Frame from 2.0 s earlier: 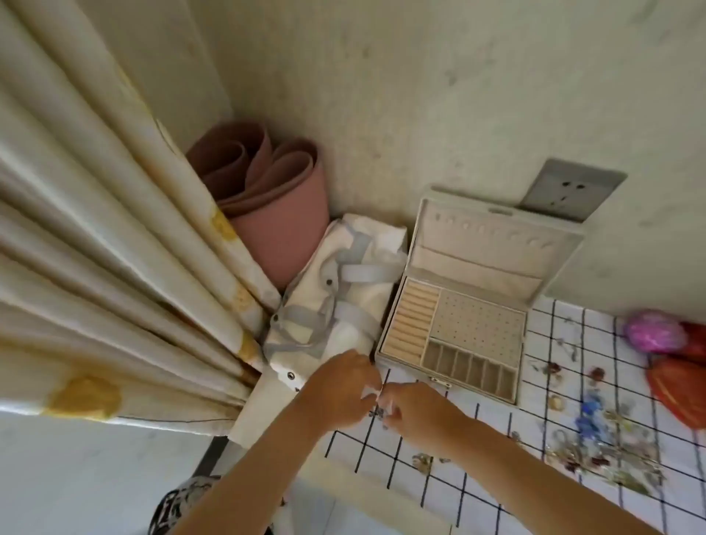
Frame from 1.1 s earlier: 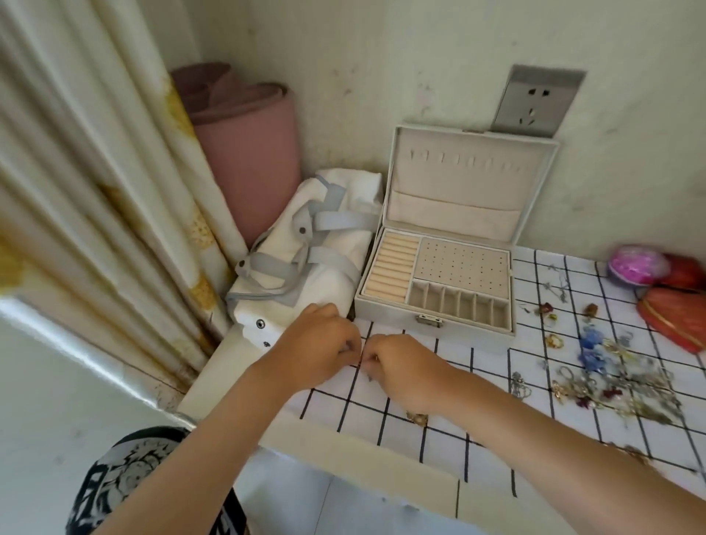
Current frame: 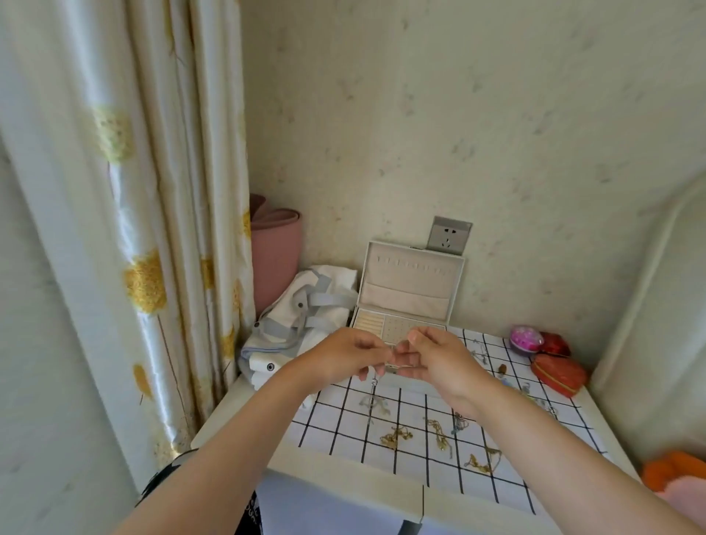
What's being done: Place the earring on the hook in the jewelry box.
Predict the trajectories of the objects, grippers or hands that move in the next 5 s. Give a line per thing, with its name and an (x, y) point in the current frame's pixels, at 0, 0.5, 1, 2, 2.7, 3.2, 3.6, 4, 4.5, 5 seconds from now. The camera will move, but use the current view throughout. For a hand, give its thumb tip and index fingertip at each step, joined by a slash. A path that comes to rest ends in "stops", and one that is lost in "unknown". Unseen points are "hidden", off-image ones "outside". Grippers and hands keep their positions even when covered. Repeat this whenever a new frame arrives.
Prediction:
thin silver necklace: (386, 366) (404, 340) (399, 308) (384, 318) (382, 314) (399, 313) (402, 315) (394, 328) (382, 323) (379, 270)
left hand: (392, 351)/(396, 362) (408, 316)/(412, 323) (406, 290)/(409, 293) (385, 292)/(388, 304) (371, 288)/(376, 297) (398, 313)/(400, 307) (394, 309)/(392, 319) (372, 277)/(372, 286) (392, 286)/(396, 294) (369, 257)/(372, 264)
right hand: (411, 333)/(398, 345) (428, 315)/(416, 323) (402, 312)/(398, 314) (384, 335)/(379, 332) (394, 319)/(387, 319) (404, 308)/(399, 319) (424, 307)/(418, 314) (423, 319)/(415, 327) (397, 300)/(387, 295) (396, 260)/(389, 264)

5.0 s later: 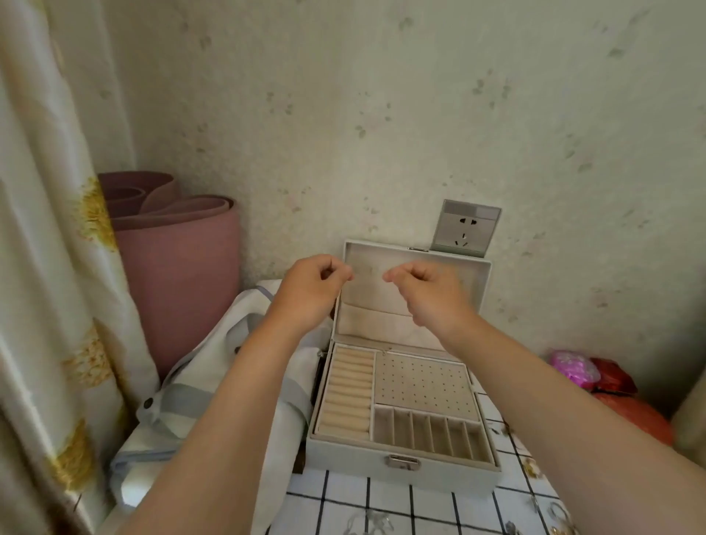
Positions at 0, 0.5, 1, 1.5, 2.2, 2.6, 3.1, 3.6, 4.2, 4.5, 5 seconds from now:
thin silver necklace: (367, 289) (367, 302) (357, 291) (357, 309) (369, 336) (376, 317) (381, 314) (370, 308) (361, 283) stops
left hand: (349, 267)/(354, 279) (333, 271)/(328, 293) (347, 293)/(351, 306) (349, 292)/(363, 293) (360, 306)/(369, 300) (380, 324)/(386, 328) (386, 319)/(388, 328) (377, 313)/(385, 314) (363, 335)/(369, 327) (356, 345)/(362, 325) (352, 320)/(361, 302)
right hand: (394, 271)/(383, 279) (372, 256)/(370, 265) (360, 299)/(360, 317) (354, 316)/(348, 321) (356, 319)/(350, 333) (378, 289)/(368, 301) (378, 289)/(369, 300) (370, 324)/(366, 329) (397, 274)/(390, 279) (391, 286)/(384, 286) (378, 308)/(363, 304)

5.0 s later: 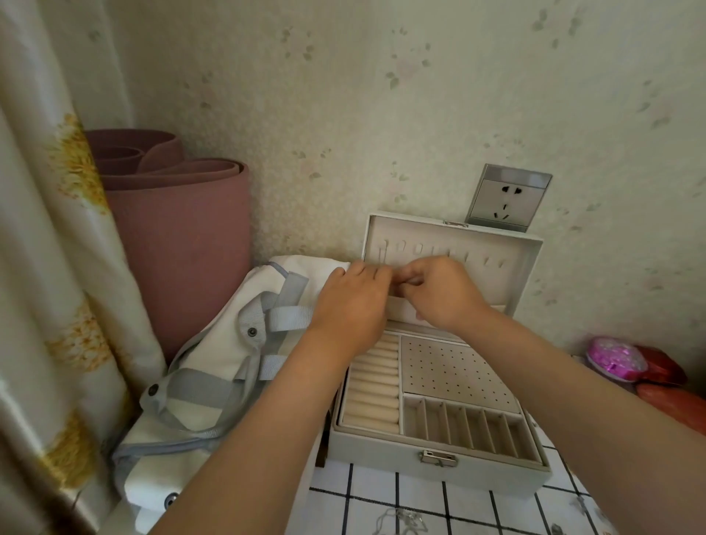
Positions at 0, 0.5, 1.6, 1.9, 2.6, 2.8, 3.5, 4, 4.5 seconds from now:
silver pendant necklace: (399, 521) (399, 521) (404, 525) (405, 533) (408, 499) (415, 485) (417, 406) (432, 383) (436, 291)
left hand: (376, 300)/(385, 280) (400, 309)/(406, 281) outside/(407, 534) outside/(423, 534) outside/(430, 512) (428, 483)/(428, 494) (383, 340)/(387, 364) (442, 364)/(445, 387) (427, 282)/(431, 298)
right hand: (404, 287)/(387, 283) (417, 303)/(406, 294) outside outside (429, 505)/(428, 529) (444, 455)/(439, 468) (488, 391)/(464, 395) (445, 355)/(421, 368) (463, 309)/(444, 318)

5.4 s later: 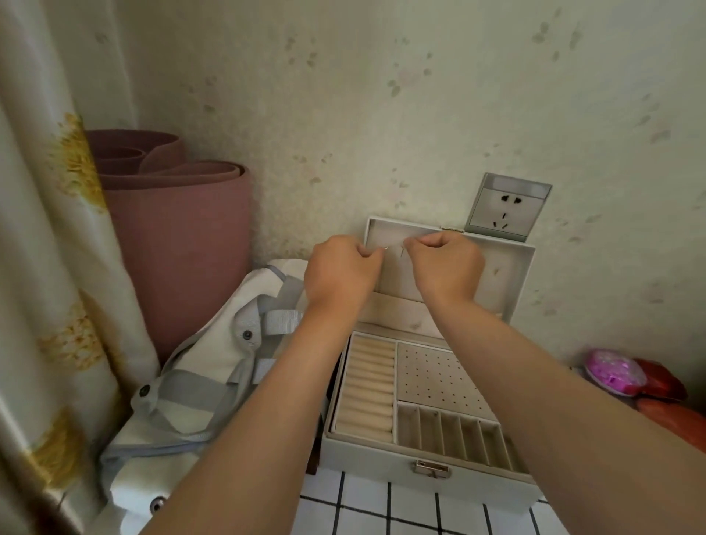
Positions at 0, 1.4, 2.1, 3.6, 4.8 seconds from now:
silver pendant necklace: (397, 254) (412, 288) (405, 293) (398, 273) (428, 291)
left hand: (377, 247)/(362, 273) (421, 300)/(428, 301) (408, 296)/(412, 302) (396, 310)/(403, 286) outside
right hand: (411, 237)/(412, 244) (412, 271)/(407, 285) (401, 307)/(396, 323) (412, 302)/(401, 293) outside

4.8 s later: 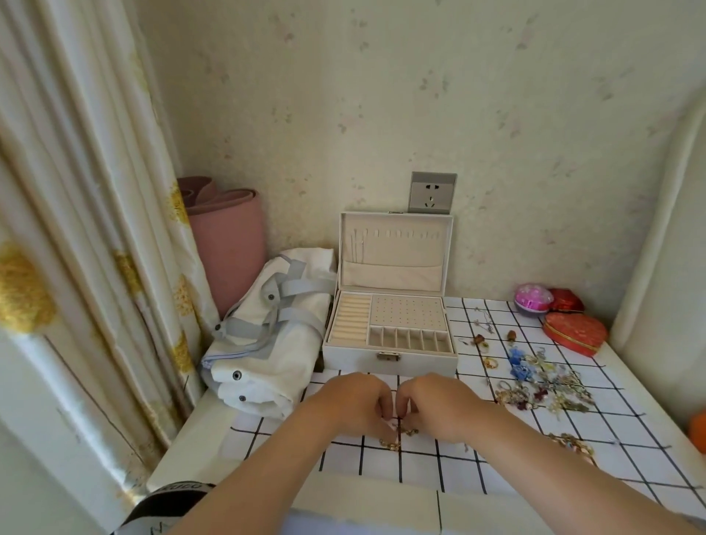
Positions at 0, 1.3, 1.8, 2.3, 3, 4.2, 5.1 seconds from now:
gold pendant necklace: (397, 436) (389, 414) (383, 353) (370, 331) (373, 275) (374, 278) (379, 254)
left hand: (397, 437)/(392, 417) (384, 324)/(385, 342) (360, 313)/(360, 335) (347, 267)/(360, 280) (352, 234)/(354, 246) (367, 247)/(379, 252) (381, 277)/(382, 283)
right hand: (405, 417)/(399, 416) (402, 322)/(402, 328) (402, 328)/(395, 325) (405, 279)/(392, 286) (385, 227)/(389, 236) (369, 269)/(356, 266) (383, 263)/(383, 269)

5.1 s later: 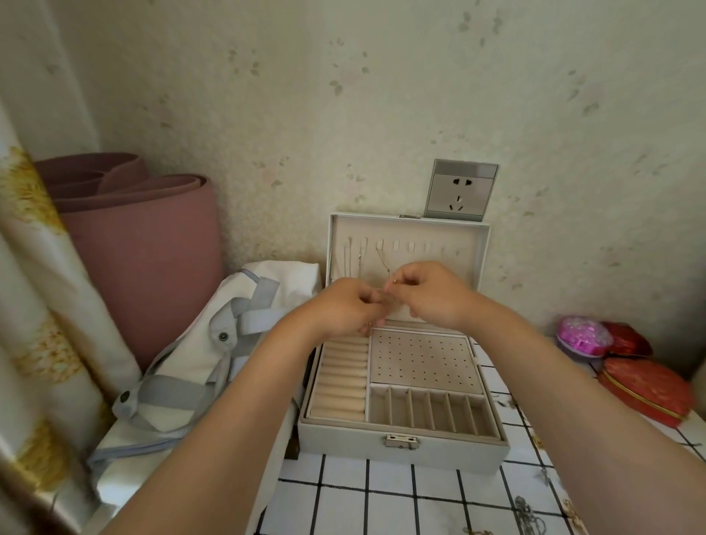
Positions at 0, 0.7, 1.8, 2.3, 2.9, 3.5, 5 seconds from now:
gold chain necklace: outside outside outside outside outside outside (407, 434)
left hand: (387, 311)/(389, 321) (366, 289)/(372, 281) (372, 303)/(374, 280) (443, 405)/(444, 402) outside (468, 522)/(467, 515) (395, 372)/(397, 390)
right hand: (389, 289)/(389, 297) (385, 281)/(383, 291) (398, 301)/(387, 286) (456, 407)/(447, 402) outside outside (488, 403)/(500, 442)

